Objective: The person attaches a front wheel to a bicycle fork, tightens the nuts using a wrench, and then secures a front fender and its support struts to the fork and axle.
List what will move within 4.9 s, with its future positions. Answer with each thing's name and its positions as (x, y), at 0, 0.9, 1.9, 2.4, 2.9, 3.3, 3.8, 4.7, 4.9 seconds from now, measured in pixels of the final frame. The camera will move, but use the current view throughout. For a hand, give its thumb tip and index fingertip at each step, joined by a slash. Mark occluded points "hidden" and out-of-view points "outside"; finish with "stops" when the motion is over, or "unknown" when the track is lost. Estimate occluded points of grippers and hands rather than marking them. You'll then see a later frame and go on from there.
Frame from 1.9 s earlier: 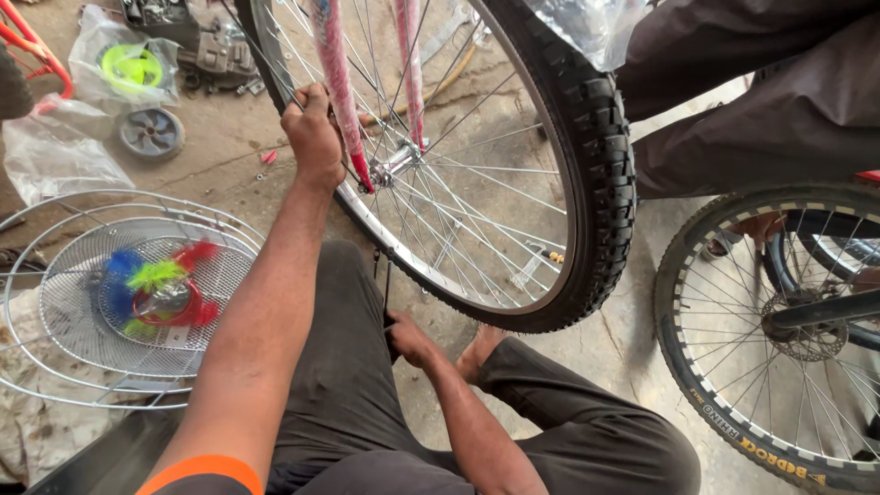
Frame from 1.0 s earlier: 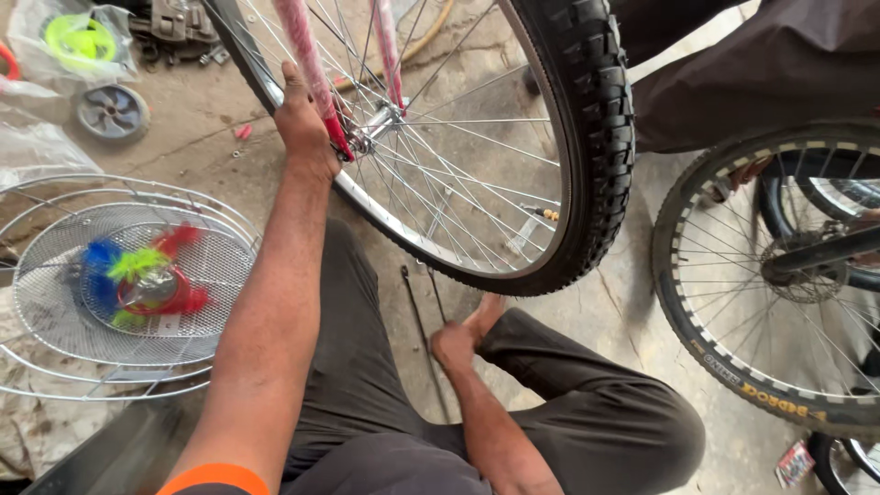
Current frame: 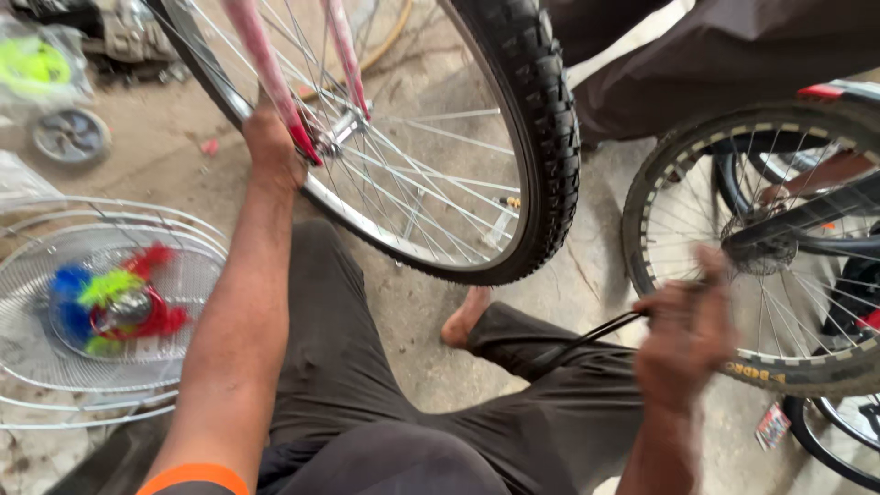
black U-shaped metal support strut: (605, 330) (489, 284) (440, 236) (462, 225) (446, 219) (429, 217) stops
left hand: (263, 79)/(291, 96) (287, 69)/(310, 100) (277, 60)/(321, 89) (300, 64)/(329, 88) (323, 88)/(328, 95) (325, 74)/(325, 89) (286, 58)/(316, 83) (281, 64)/(301, 90) (275, 61)/(294, 89)
right hand: (666, 278)/(678, 245) (428, 233)/(425, 227) (369, 187)/(374, 188) (362, 164)/(384, 164) (334, 166)/(340, 170) (277, 286)/(276, 272) (259, 274)/(261, 262) (179, 203)/(151, 194) (235, 107)/(232, 106)

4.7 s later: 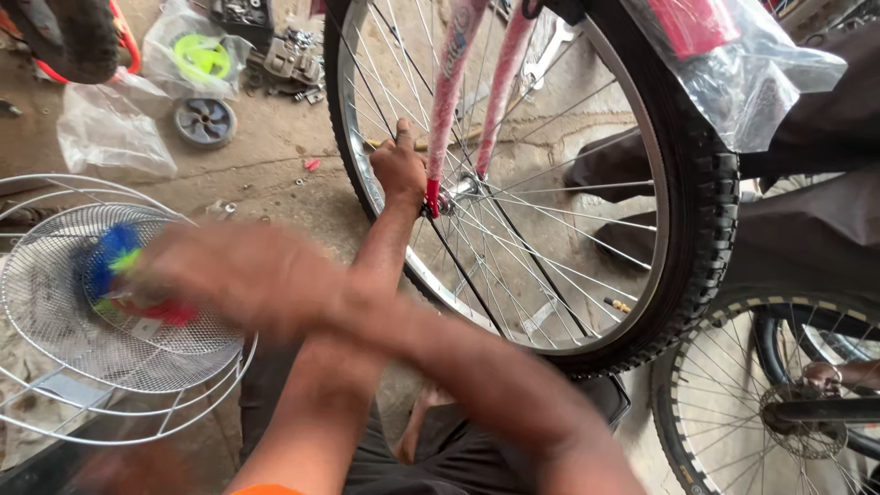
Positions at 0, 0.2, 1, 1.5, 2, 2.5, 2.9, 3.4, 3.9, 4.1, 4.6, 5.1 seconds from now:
black U-shaped metal support strut: (491, 319) (491, 319) (515, 328) (514, 335) (527, 336) (541, 335) (516, 334) stops
small metal axle nut: hidden hidden hidden hidden hidden hidden (422, 319) (435, 197) (432, 196) (433, 194) (432, 197) hidden
left hand: (401, 124)/(410, 150) (398, 121)/(405, 147) (415, 120)/(424, 148) (426, 124)/(430, 144) (429, 123)/(431, 148) (428, 120)/(432, 145) (427, 127)/(426, 142) (428, 123)/(429, 140) (426, 123)/(429, 141) (426, 124)/(425, 141) (428, 123)/(431, 144) (432, 123)/(435, 149)
right hand: (277, 240)/(257, 227) (355, 159)/(352, 157) (444, 234)/(453, 238) (450, 233)/(458, 238) (435, 211)/(444, 209) (441, 215)/(441, 204) (433, 311)/(420, 299) (431, 229)/(432, 225) (431, 223)/(434, 222) (434, 221)/(434, 217) (432, 228)/(426, 223) (425, 207)/(432, 212)

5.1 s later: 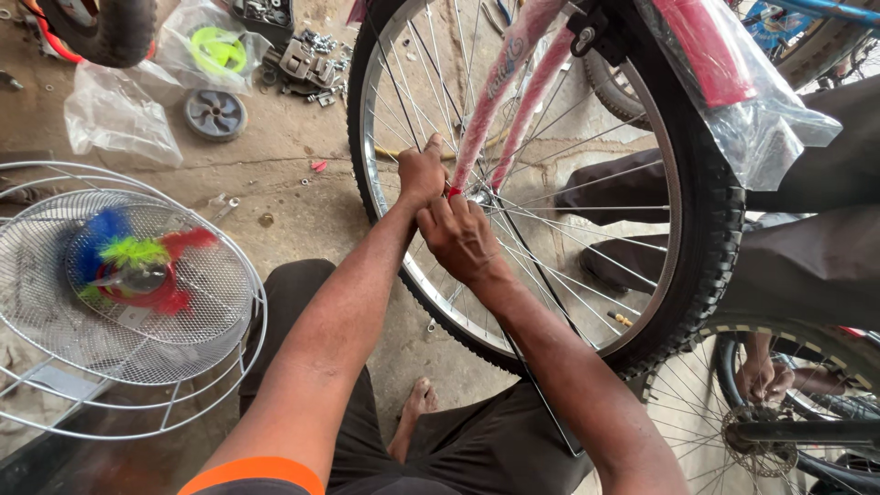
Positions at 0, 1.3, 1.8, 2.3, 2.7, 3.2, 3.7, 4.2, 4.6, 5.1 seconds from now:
black U-shaped metal support strut: (513, 344) (513, 344) (513, 344) (456, 380) (446, 374) (466, 357) (453, 342) (493, 332) (614, 346) (653, 229)
silver ring wrench: hidden hidden hidden hidden (355, 269) (342, 277) (331, 282) (403, 257) (343, 319) (360, 320)
left hand: (438, 135)/(439, 160) (432, 132)/(440, 155) (438, 145)/(434, 172) (423, 143)/(425, 156) (400, 142)/(410, 147) (372, 152)/(387, 169) (338, 273)/(315, 268) (378, 207)/(386, 211) (325, 256)/(336, 253) (361, 319)/(366, 325)
right hand: (430, 215)/(436, 220) (446, 231)/(437, 228) (551, 347)/(571, 344) (458, 366)/(469, 362) (491, 385)/(499, 380) (530, 401)/(536, 397) (574, 388)/(575, 382) (583, 376)/(589, 360) (799, 400)/(727, 347) (744, 179)/(710, 187)

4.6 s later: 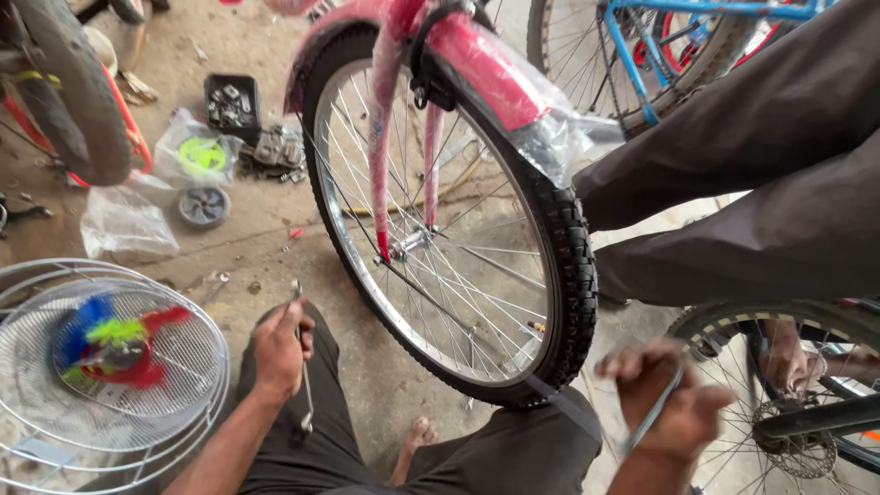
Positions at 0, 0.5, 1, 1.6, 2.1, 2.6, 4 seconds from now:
black U-shaped metal support strut: (495, 351) (472, 227) (472, 230) (442, 181) (449, 223) (440, 196) (493, 165)
silver ring wrench: (301, 357) (338, 362) (368, 329) (390, 325) (372, 313) (379, 297) (366, 264)
left hand: (295, 305)/(310, 302) (346, 362)/(353, 368) (377, 335)/(381, 333) (378, 313)/(396, 326) (374, 301)/(388, 321) (374, 290)/(391, 311) (533, 263)/(554, 175)
right hand: (717, 392)/(648, 347) (587, 185)/(576, 196) (614, 192)/(631, 176) (576, 203)/(610, 186) (615, 223)/(680, 197) (643, 187)/(622, 150) (603, 209)/(615, 156)

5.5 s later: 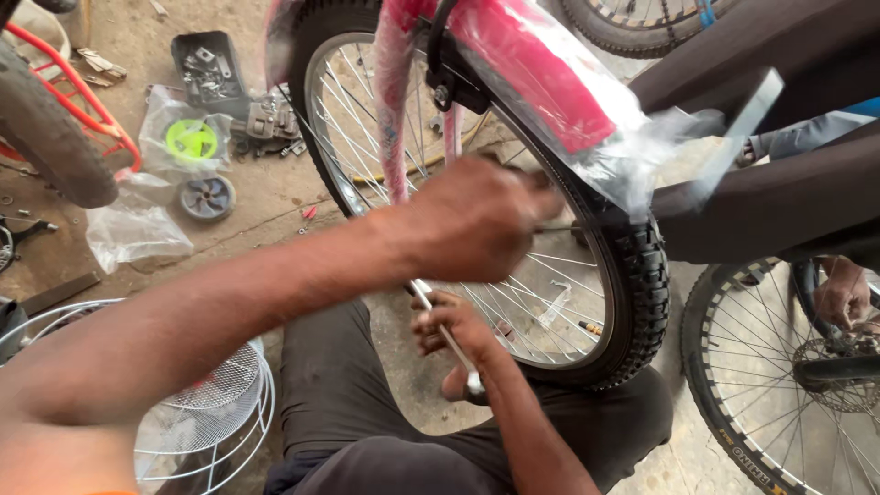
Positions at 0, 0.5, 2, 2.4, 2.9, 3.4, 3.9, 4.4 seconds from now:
black U-shaped metal support strut: (577, 223) (560, 202) (554, 177) (547, 174) (544, 168) (559, 222) (538, 361) (538, 361)
silver ring wrench: (443, 327) (335, 176) (413, 285) (443, 281) (361, 228) (381, 271) (343, 247) (351, 239)
left hand: (516, 216)/(535, 224) (560, 216)/(533, 179) (534, 201)/(490, 139) (528, 206)/(482, 139) (522, 226)/(478, 148) (547, 242)/(495, 146) (392, 61)/(415, 86) (404, 58)/(421, 81)
right hand: (423, 314)/(409, 307) (333, 183)/(307, 183) (401, 294)/(406, 292) (437, 254)/(424, 290) (329, 173)/(290, 165) (361, 270)/(368, 264) (321, 227)/(302, 226) (331, 214)/(315, 212)

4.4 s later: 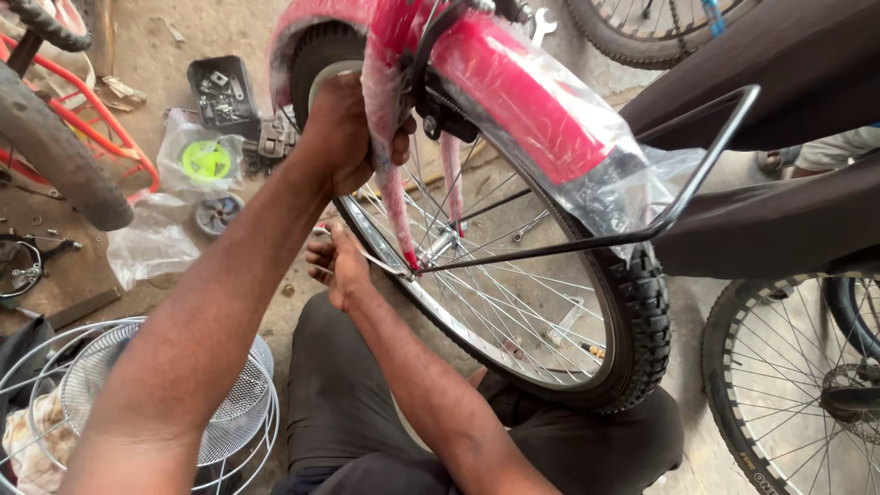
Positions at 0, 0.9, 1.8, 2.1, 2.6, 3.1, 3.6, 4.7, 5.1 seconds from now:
black U-shaped metal support strut: (543, 252) (543, 252) (543, 252) (543, 252) (543, 252) (543, 252) (543, 252) (530, 400) (547, 413)
silver ring wrench: (363, 253) (413, 296) (389, 271) (454, 297) (363, 235) (429, 301) (469, 345) (379, 285) (401, 273)
left hand: (384, 79)/(402, 100) (408, 83)/(414, 100) (410, 72)/(425, 93) (413, 74)/(424, 93) (422, 99)/(432, 113) (419, 89)/(431, 107) (412, 89)/(422, 119) (368, 268)/(373, 286) (398, 262)/(407, 262)
right hand: (340, 230)/(326, 229) (400, 305)/(413, 305) (353, 238)/(347, 238) (448, 280)/(441, 308) (351, 195)/(318, 189) (417, 309)/(424, 307) (461, 348)/(449, 366) (561, 404)/(554, 377) (721, 478)/(668, 466)

